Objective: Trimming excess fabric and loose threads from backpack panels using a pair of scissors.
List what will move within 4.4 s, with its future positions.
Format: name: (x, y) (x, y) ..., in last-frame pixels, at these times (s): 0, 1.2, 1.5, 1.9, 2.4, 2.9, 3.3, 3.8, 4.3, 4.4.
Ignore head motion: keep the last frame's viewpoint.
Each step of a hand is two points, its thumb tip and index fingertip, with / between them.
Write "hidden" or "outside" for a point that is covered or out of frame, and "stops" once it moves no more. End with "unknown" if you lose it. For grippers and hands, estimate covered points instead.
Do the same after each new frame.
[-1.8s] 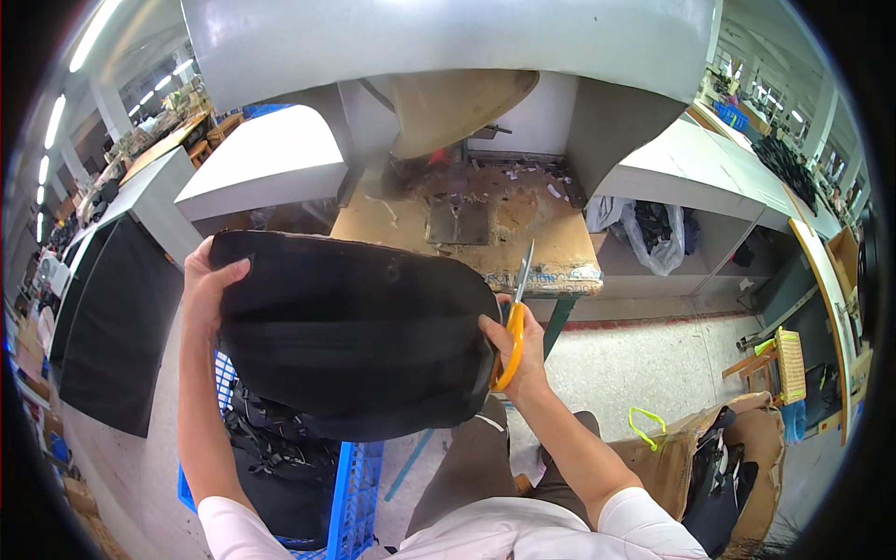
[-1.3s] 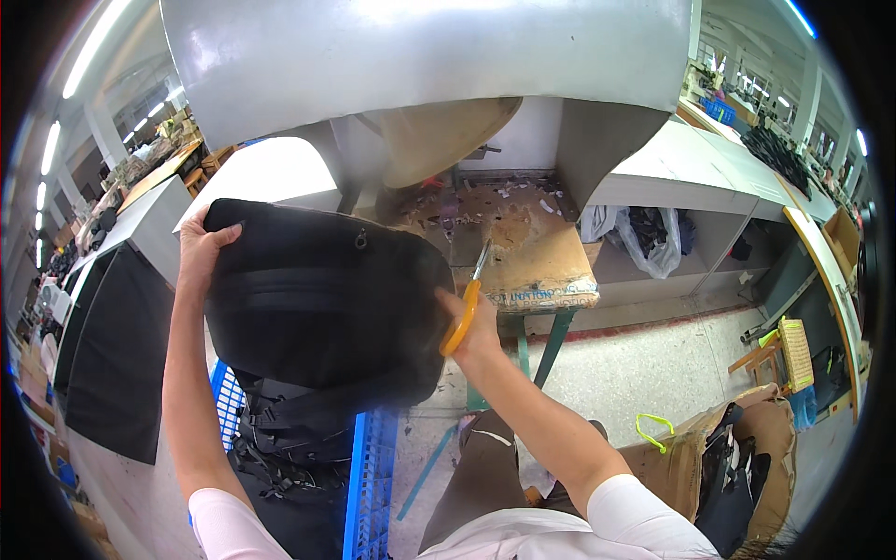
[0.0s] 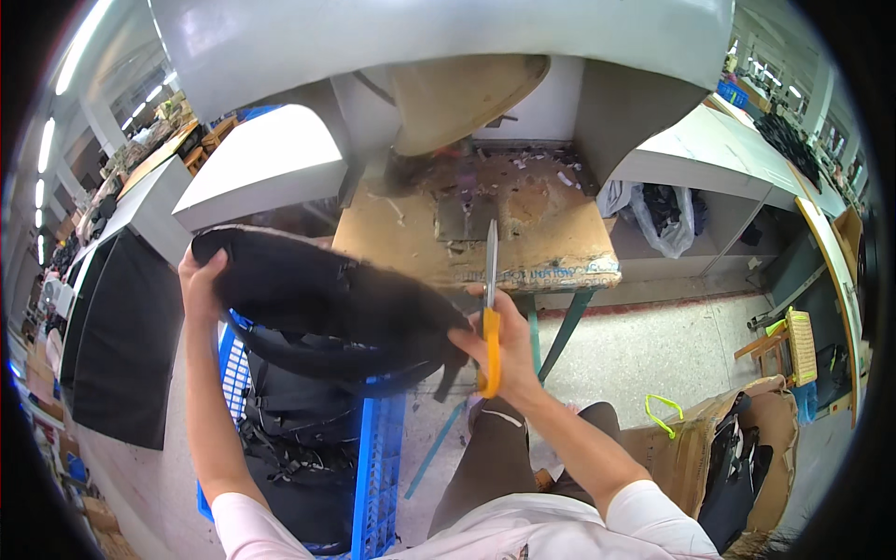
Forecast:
orange and blue handled scissors: (490, 315) (567, 397) (569, 404) (573, 391) (575, 384) (573, 386) (570, 380) (556, 326) (476, 289) (473, 287)
black backpack panel with beige lining: (333, 311) (344, 369) (347, 372) (348, 366) (347, 363) (353, 366) (353, 364) (339, 346) (322, 255) (325, 246)
left hand: (228, 251)/(223, 237) (193, 329)/(184, 302) (195, 329)/(186, 302) (198, 331)/(188, 302) (199, 330)/(190, 300) (210, 334)/(201, 300) (208, 332)/(198, 302) (192, 305)/(186, 280) (226, 185)/(224, 169) (238, 167)/(235, 153)
right hand: (456, 331)/(477, 290) (544, 445)/(560, 368) (548, 448)/(566, 376) (557, 431)/(576, 369) (555, 414)/(576, 369) (557, 425)/(576, 362) (551, 415)/(568, 365) (515, 354)/(527, 320) (438, 296)/(454, 287) (437, 291)/(449, 282)

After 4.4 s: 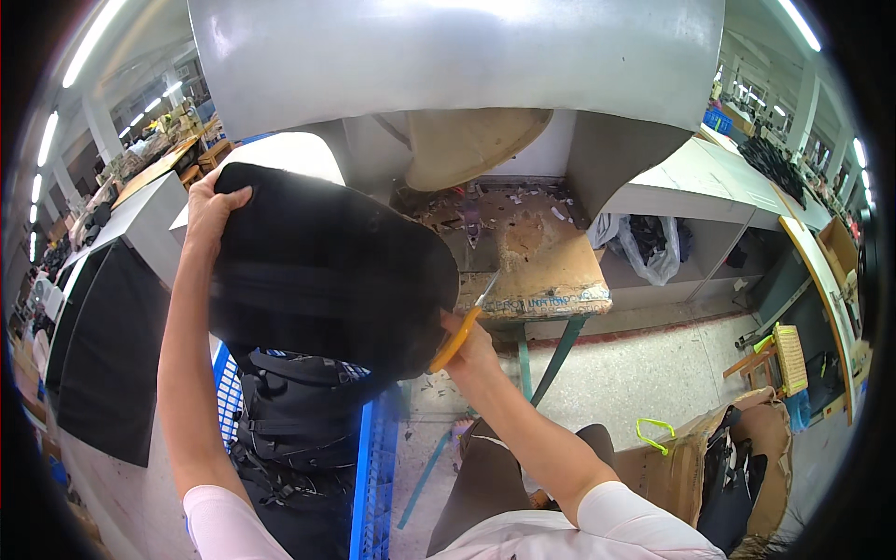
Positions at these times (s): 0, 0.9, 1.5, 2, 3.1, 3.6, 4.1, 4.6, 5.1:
orange and blue handled scissors: (472, 315) (487, 307) (511, 348) (464, 424) (557, 336) (548, 297) (548, 304) (529, 391) (530, 429)
black backpack panel with beige lining: (333, 273) (365, 269) (365, 306) (318, 449) (426, 384) (428, 352) (426, 349) (387, 424) (387, 451)
left hand: (251, 190)/(249, 175) (300, 178)/(298, 163) (287, 223)/(286, 210) (312, 520)/(292, 523) (301, 377)/(284, 354) (302, 320)/(290, 302) (306, 315)/(296, 296) (295, 425)/(288, 407) (299, 461)/(295, 439)
right hand: (438, 318)/(450, 311) (454, 308)/(467, 303) (479, 351)/(494, 341) (447, 450)/(438, 417) (542, 388)/(525, 343) (531, 337)/(520, 301) (532, 345)/(521, 309) (509, 429)/(502, 388) (507, 458)/(506, 424)

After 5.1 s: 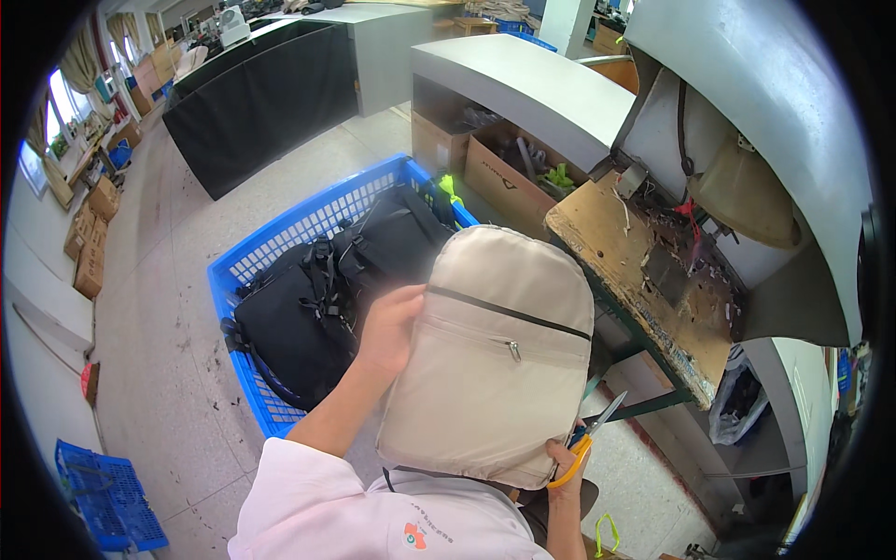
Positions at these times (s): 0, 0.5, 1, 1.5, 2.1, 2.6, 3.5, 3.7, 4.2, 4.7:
orange and blue handled scissors: (584, 440) (637, 414) (654, 379) (669, 343) (671, 333) (675, 346) (676, 337) (678, 351) (684, 368) (686, 384)
black backpack panel with beige lining: (490, 357) (470, 376) (519, 367) (569, 264) (592, 239) (603, 248) (596, 250) (598, 259) (599, 271) (596, 284)
left hand: (424, 301)/(435, 282) (488, 353)/(519, 346) (464, 286)/(480, 269) (526, 134)/(532, 132) (586, 120)/(591, 119) (595, 132)/(599, 133) (584, 133)/(588, 133) (588, 143)/(591, 143) (590, 159)/(593, 159) (580, 178)/(581, 177)
right hand: (550, 445)/(572, 420) (606, 402)/(648, 357) (616, 381)/(644, 357) (642, 328)/(663, 328) (652, 319)/(665, 320) (657, 326)/(667, 329) (657, 322)/(671, 324) (660, 331)/(675, 333) (662, 352)/(674, 354) (666, 370)/(682, 366)

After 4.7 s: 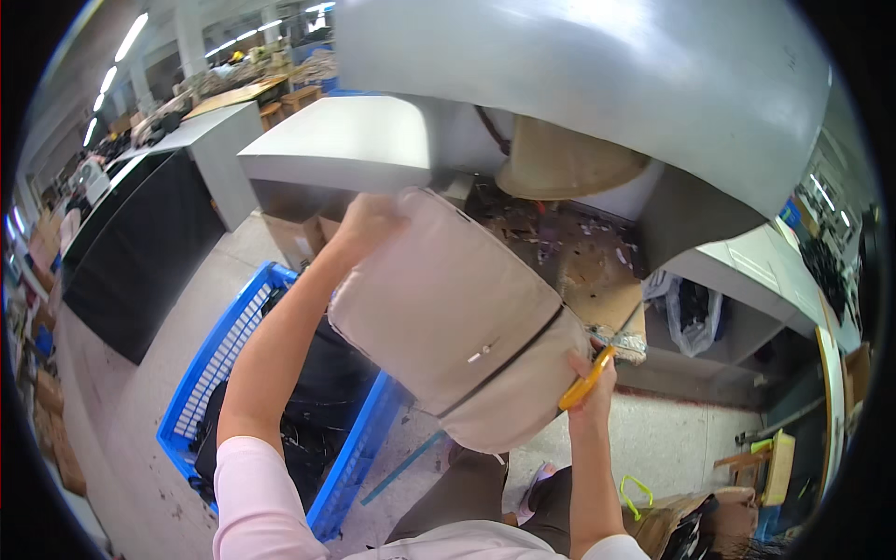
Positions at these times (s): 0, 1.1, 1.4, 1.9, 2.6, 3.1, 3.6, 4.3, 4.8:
orange and blue handled scissors: (605, 354) (538, 378) (537, 382) (532, 376) (555, 352) (566, 331) (548, 373) (484, 403) (537, 459)
black backpack panel with beige lining: (456, 316) (452, 422) (461, 426) (462, 424) (451, 379) (462, 348) (442, 374) (435, 393) (288, 426)
left hand: (399, 224)/(400, 223) (424, 356)/(411, 354) (432, 364)/(434, 354) (435, 365)/(442, 348) (474, 278)/(472, 274) (504, 251)/(501, 239) (470, 303)/(466, 283) (477, 450)/(458, 432) (241, 465)/(244, 468)
right hand: (573, 355)/(593, 338) (531, 396)/(548, 337) (534, 400)/(556, 339) (524, 388)/(551, 350) (524, 365)/(537, 350) (537, 335)/(539, 331) (512, 390)/(528, 366) (465, 426)/(471, 406) (513, 472)/(514, 444)

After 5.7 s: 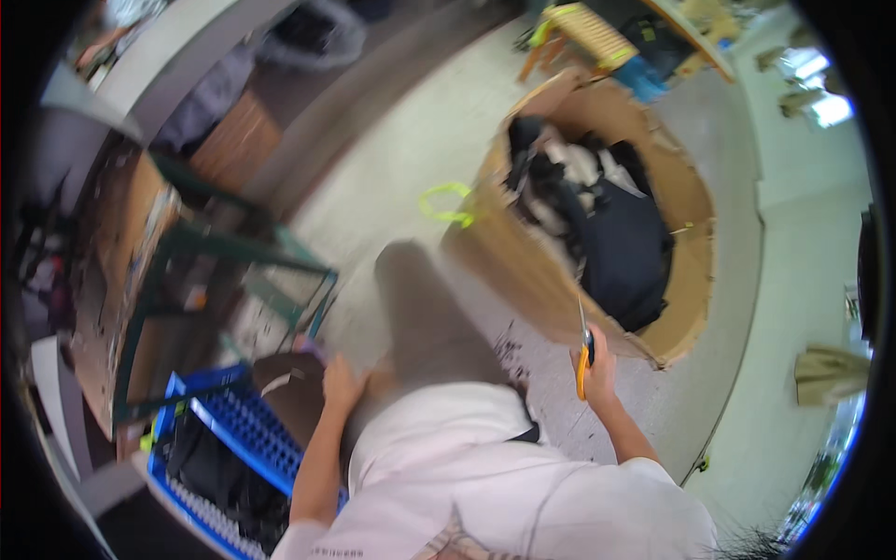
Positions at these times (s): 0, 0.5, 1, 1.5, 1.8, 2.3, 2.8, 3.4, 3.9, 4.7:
orange and blue handled scissors: (584, 350) (548, 400) (520, 403) (495, 372) (570, 372) (599, 355) (585, 379) (585, 375) (660, 264) (534, 333)
black backpack panel with straps: (626, 252) (626, 252) (626, 252) (626, 252) (626, 252) (626, 252) (626, 252) (633, 240) (418, 194) (410, 369)
large cardboard box: (588, 224) (588, 224) (588, 224) (588, 224) (588, 224) (620, 229) (606, 236) (598, 234) (607, 233) (607, 233)
small wooden stool: (375, 381) (403, 391) (403, 444) (421, 437) (457, 417) (519, 399) stops
left hand: (364, 374)/(345, 363) (379, 393)/(366, 399) (369, 448)/(359, 450) (396, 468)/(385, 462) (380, 427)/(375, 426) (537, 273)/(539, 268) (529, 275)/(532, 265) (611, 220)/(609, 208) (303, 378)/(283, 336) (305, 361)/(275, 311)
right hand: (572, 350)/(590, 325) (527, 402)/(533, 381) (508, 403)/(515, 387) (485, 381)/(491, 360) (568, 376)/(575, 351) (597, 359)/(608, 342) (587, 386)/(593, 369) (581, 382)/(594, 363) (638, 264)/(650, 245) (480, 371)/(487, 304)

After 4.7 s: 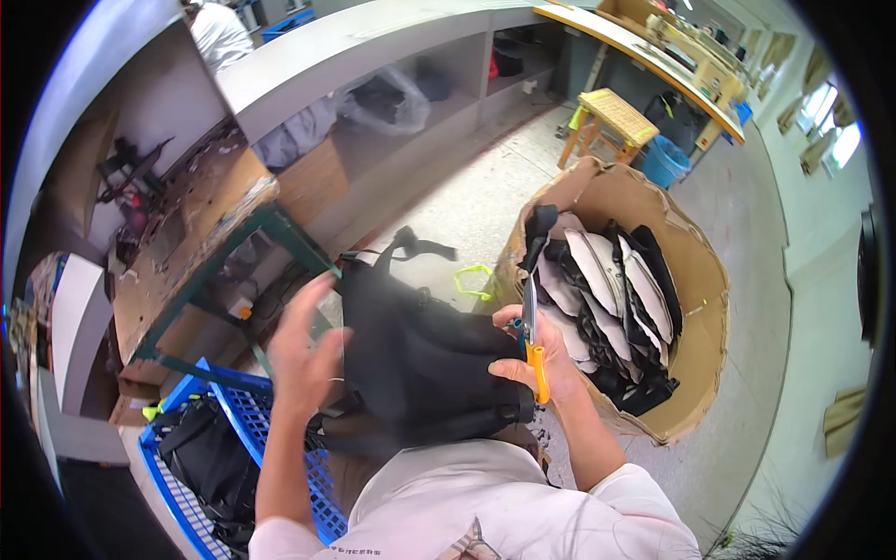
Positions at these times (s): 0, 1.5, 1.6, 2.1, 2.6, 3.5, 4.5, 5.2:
orange and blue handled scissors: (532, 344) (562, 336) (560, 331) (558, 330) (560, 320) (564, 305) (533, 325) (506, 318)
black backpack panel with straps: (427, 371) (443, 373) (444, 371) (436, 372) (432, 374) (438, 372) (416, 367) (405, 369)
left hand: (340, 348)/(326, 303) (384, 329)/(385, 310) (384, 331)/(386, 311) (380, 335)/(385, 318) (385, 333)/(385, 316) (395, 334)/(393, 315) (319, 307)/(313, 291) (299, 317)/(284, 302)
right hand: (485, 374)/(495, 318) (552, 365)/(569, 310) (551, 362)/(567, 306) (551, 360)/(562, 305) (557, 352)/(567, 302) (547, 344)/(555, 294) (516, 368)/(503, 312) (507, 367)/(508, 295)

